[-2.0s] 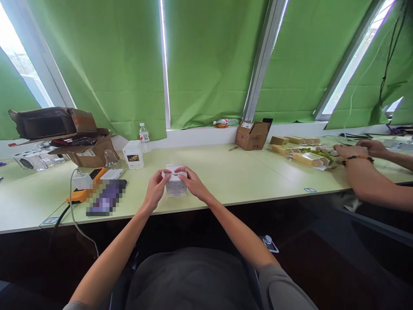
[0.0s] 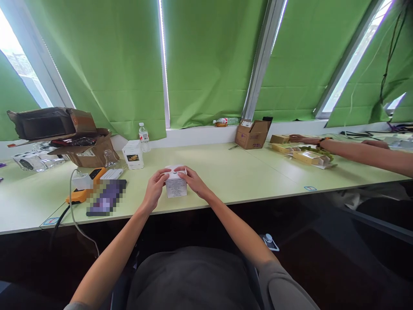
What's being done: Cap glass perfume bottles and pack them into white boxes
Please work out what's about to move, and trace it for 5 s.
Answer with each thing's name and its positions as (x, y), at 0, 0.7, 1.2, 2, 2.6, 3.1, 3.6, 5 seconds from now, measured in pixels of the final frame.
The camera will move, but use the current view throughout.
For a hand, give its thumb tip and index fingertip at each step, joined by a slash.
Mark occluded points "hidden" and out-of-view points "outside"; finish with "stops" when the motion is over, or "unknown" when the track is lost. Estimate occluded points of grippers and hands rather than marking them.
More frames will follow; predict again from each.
left hand: (169, 175)/(172, 172) (169, 174)/(173, 172) (169, 174)/(173, 172) (168, 174)/(173, 172) (168, 174)/(172, 171) (169, 174)/(170, 169) (168, 174)/(169, 170) (175, 181)/(170, 170)

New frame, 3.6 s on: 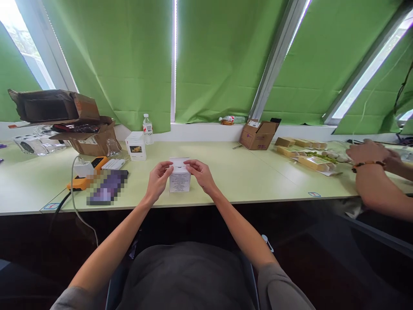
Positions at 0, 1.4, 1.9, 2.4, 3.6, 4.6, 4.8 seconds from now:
left hand: (173, 168)/(174, 164) (179, 176)/(175, 164) (179, 176)/(178, 168) (177, 174)/(178, 169) (173, 170)/(178, 172) (176, 175)/(178, 171) (176, 175)/(178, 171)
right hand: (188, 167)/(185, 165) (189, 165)/(185, 164) (189, 165)/(183, 167) (189, 165)/(182, 168) (186, 168)/(182, 169) (185, 176)/(181, 168) (185, 176)/(181, 169)

